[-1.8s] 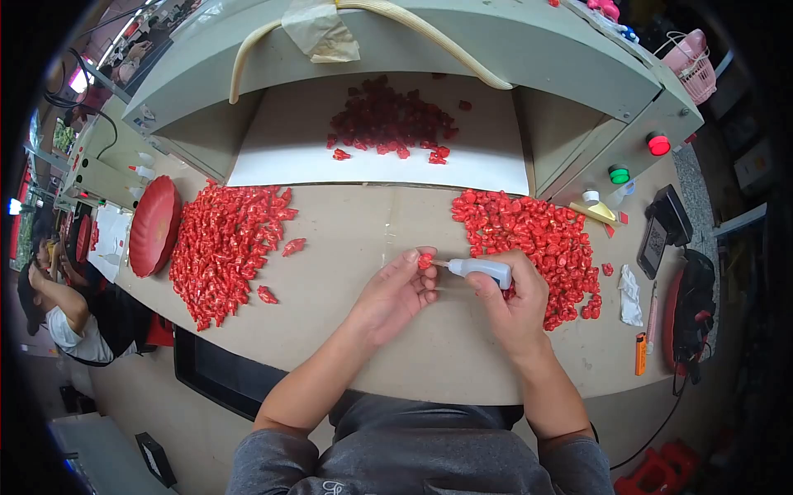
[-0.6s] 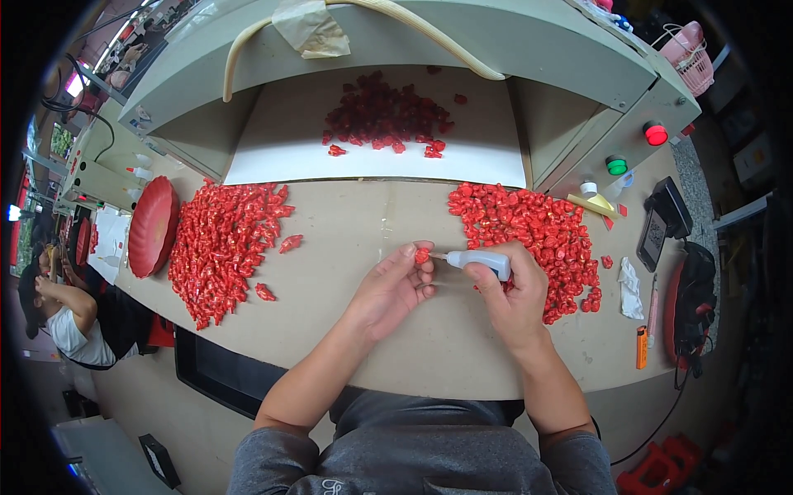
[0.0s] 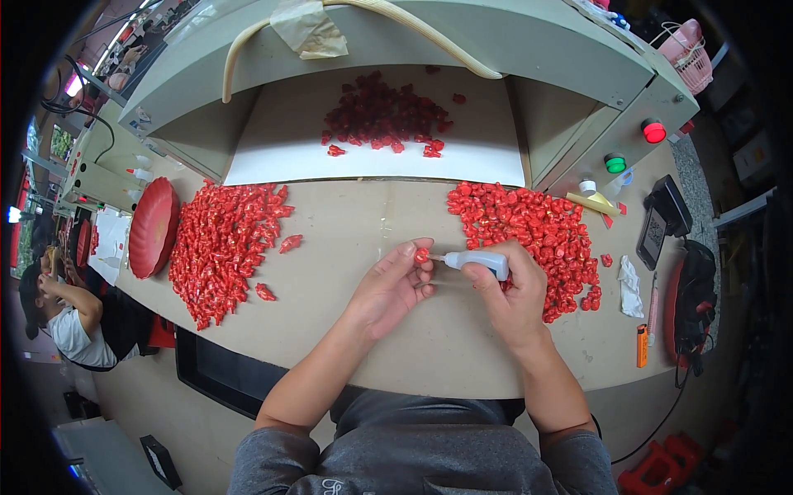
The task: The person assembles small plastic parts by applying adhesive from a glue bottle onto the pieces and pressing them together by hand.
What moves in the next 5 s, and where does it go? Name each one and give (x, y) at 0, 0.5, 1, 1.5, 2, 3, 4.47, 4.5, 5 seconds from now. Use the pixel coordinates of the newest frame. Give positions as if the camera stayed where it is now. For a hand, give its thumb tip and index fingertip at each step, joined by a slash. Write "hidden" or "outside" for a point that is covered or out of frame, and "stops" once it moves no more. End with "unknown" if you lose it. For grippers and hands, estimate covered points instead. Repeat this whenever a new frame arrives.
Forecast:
small translucent glue bottle: (480, 262) (480, 263) (618, 263) (617, 285) (617, 285) (617, 285) (617, 285) (617, 285) (630, 289)
small red plastic part: (421, 255) (419, 255) (385, 241) (373, 236) (375, 235) (374, 235) (375, 235) stops
orange lighter: (642, 345) (642, 345) (642, 345) (642, 345) (657, 326) (654, 290) (650, 317) (649, 315) (649, 326)
left hand: (409, 247)/(429, 244) (407, 246)/(427, 241) (373, 236)/(392, 227) (366, 235)/(383, 223) (368, 234)/(385, 221) (364, 235)/(381, 221) (368, 234)/(384, 224) stops
right hand: (465, 269)/(481, 258) (466, 269)/(483, 259) (604, 273)/(613, 262) (629, 301)/(639, 293) (657, 328)/(659, 321) (664, 283)/(669, 281) (643, 314)/(653, 313) (645, 312)/(656, 310) (623, 297)/(637, 288)

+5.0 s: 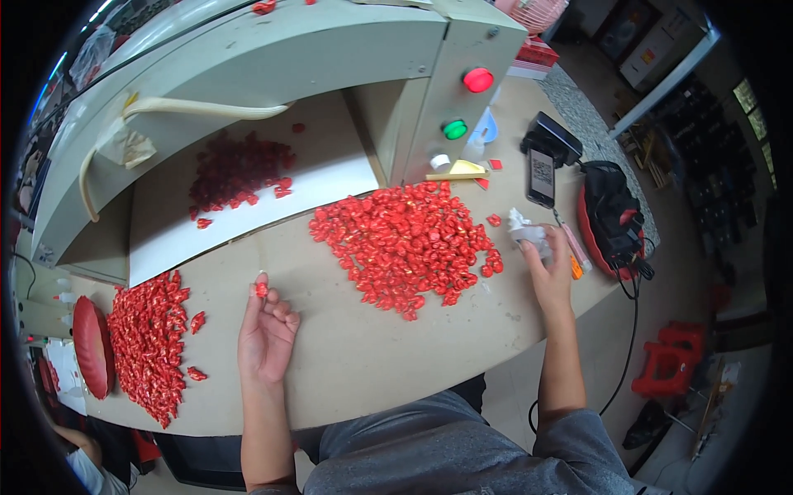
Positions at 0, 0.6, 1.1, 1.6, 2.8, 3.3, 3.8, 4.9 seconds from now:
small translucent glue bottle: (530, 236) (363, 386) (381, 448) (367, 274) (347, 292) (347, 293) (347, 293) (349, 286)
small red plastic part: (261, 288) (272, 287) (271, 286) (296, 292) (301, 292) (298, 293) hidden (299, 291)
left hand: (251, 290)/(263, 277) (255, 288)/(270, 274) (258, 290)/(274, 280) (282, 291)/(301, 284) (287, 292)/(306, 284) (282, 293)/(297, 277) unknown
right hand: (524, 246)/(537, 232) (373, 394)/(349, 374) (399, 458)/(347, 442) (357, 279)/(361, 267) (331, 312)/(341, 281) (331, 312)/(340, 283) (331, 312)/(339, 284) (334, 306)/(345, 278)

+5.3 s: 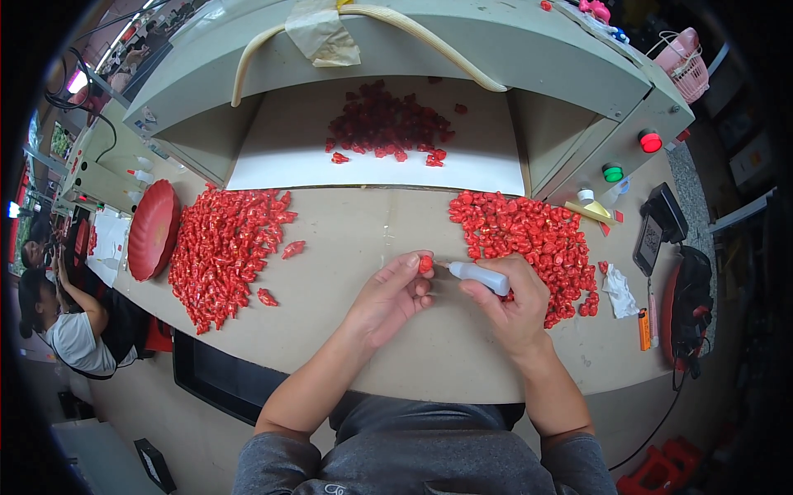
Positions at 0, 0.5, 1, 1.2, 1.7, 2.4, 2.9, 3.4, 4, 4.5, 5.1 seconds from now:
small translucent glue bottle: (481, 276) (481, 277) (514, 288) (511, 308) (483, 309) (491, 285) (454, 294) (505, 253) (522, 260) (515, 267) (500, 279)
small red plastic part: (425, 264) (428, 266) (378, 241) (389, 236) (363, 228) (342, 226) (376, 228) (405, 240) (427, 259) (443, 267) (446, 278)
red plastic part with gold markings: hidden hidden hidden hidden hidden hidden hidden (461, 254) (472, 260) (470, 260) (458, 276)
left hand: (412, 257)/(428, 257) (415, 258)/(431, 261) (371, 240)/(386, 240) (382, 232)/(396, 232) (365, 223)/(379, 222) (337, 224)/(354, 218) (368, 227)/(382, 224) (397, 236)/(415, 228) (415, 263)/(432, 249) (432, 272)/(444, 257) (440, 284)/(445, 270)
right hand: (460, 287)/(483, 266) (462, 288)/(483, 267) (507, 296)/(513, 280) (512, 310)/(515, 298) (482, 299)/(487, 281) (459, 293)/(465, 286) (457, 301)/(446, 275) (472, 257)/(470, 242) (483, 260)/(477, 243) (482, 266)/(481, 251) (466, 280)/(466, 269)

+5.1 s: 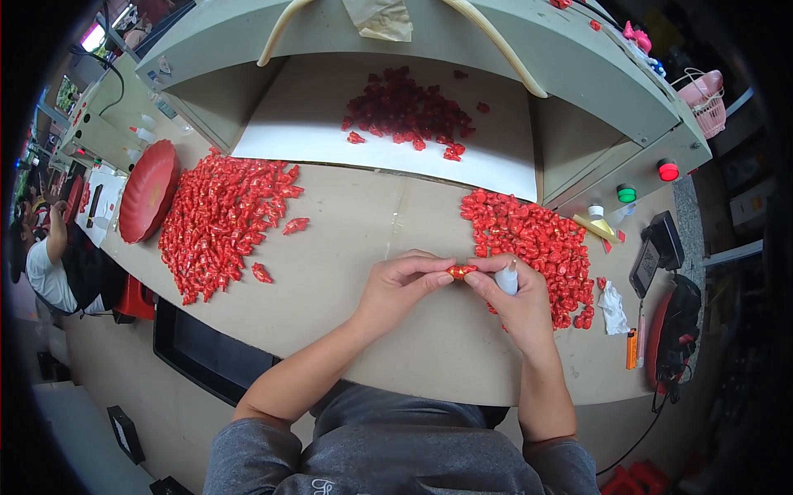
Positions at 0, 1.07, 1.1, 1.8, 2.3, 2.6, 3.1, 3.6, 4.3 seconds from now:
small translucent glue bottle: (507, 280) (517, 277) (518, 278) (503, 281) (510, 269) (508, 270) (516, 274) (493, 262) (524, 265)
small red plastic part: (455, 272) (463, 272) (468, 272) (453, 273) (455, 263) (440, 258) (358, 244) (289, 233) (289, 233)
red plastic part with gold markings: (467, 271) (478, 269) (482, 270) (464, 272) (466, 265) (452, 260) (370, 243) (300, 229) (300, 229)
small red plastic part: (356, 137) (356, 137) (356, 137) (356, 137) (356, 137) (356, 137) (353, 137) (395, 192) (450, 255)
left hand: (445, 278)/(452, 264) (456, 278)/(462, 267) (459, 277)/(465, 266) (444, 279)/(449, 264) (446, 267)/(451, 255) (430, 262)/(436, 252) (345, 151)/(345, 132) (393, 206)/(403, 193) (436, 253)/(456, 239)
right hand: (474, 277)/(473, 265) (482, 272)/(483, 265) (484, 272)/(485, 265) (468, 277)/(468, 269) (478, 261)/(472, 256) (479, 257)/(470, 249) (485, 261)/(481, 257) (499, 266)/(487, 261) (551, 252)/(523, 255)

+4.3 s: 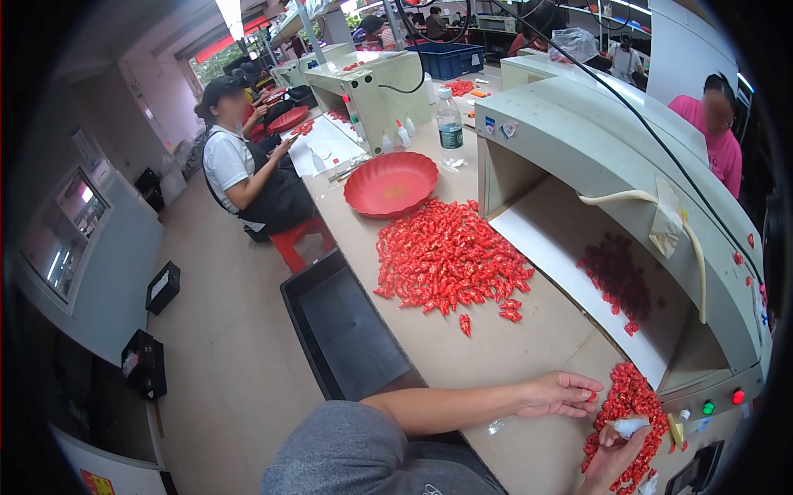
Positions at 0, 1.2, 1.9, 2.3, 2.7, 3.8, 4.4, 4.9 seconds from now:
left hand: (587, 389)/(600, 388) (592, 384)/(597, 390) (593, 389)/(599, 395) (596, 394)/(602, 399) (584, 389)/(591, 396) (584, 389)/(589, 400) (583, 392)/(589, 395) (580, 391)/(587, 384)
right hand: (648, 426)/(631, 420) (650, 428)/(628, 408) (652, 430)/(636, 426) (649, 440)/(637, 431) (628, 429)/(629, 427) unknown

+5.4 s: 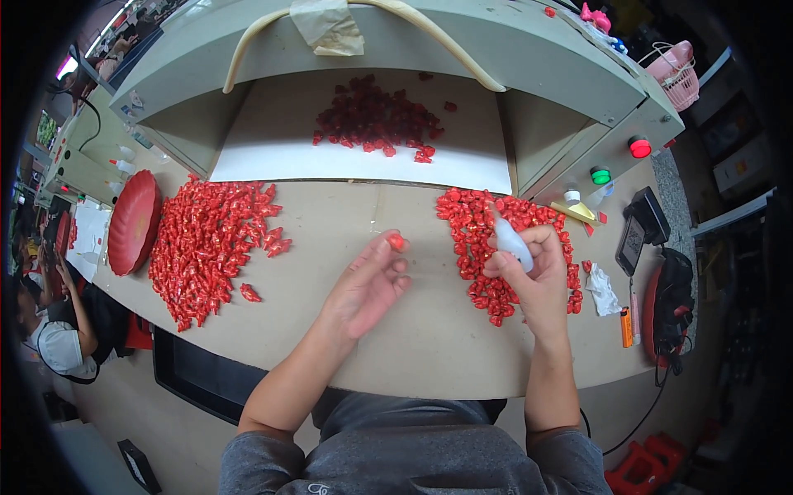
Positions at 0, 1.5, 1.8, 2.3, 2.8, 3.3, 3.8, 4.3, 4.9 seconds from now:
small translucent glue bottle: (512, 244) (485, 267) (486, 269) (484, 273) (485, 273) (494, 264) (512, 264) (499, 254) (492, 255)
small red plastic part: (396, 241) (430, 268) (432, 277) (433, 280) (433, 280) (436, 266) hidden hidden hidden
small red plastic part: hidden hidden hidden hidden hidden hidden hidden (346, 145) (353, 181)
left hand: (386, 246)/(398, 237) (420, 273)/(428, 261) (422, 282)/(428, 269) (423, 288)/(427, 275) (425, 288)/(428, 276) (435, 276)/(435, 257) (293, 239)/(285, 225) (350, 153)/(337, 140) (357, 193)/(355, 178)
right hand: (500, 253)/(516, 245) (448, 273)/(449, 266) (450, 276)/(450, 271) (447, 280)/(448, 277) (447, 280)/(448, 278) (457, 267)/(457, 265) (492, 244)/(477, 240) (474, 264)/(487, 252) (469, 266)/(473, 242)

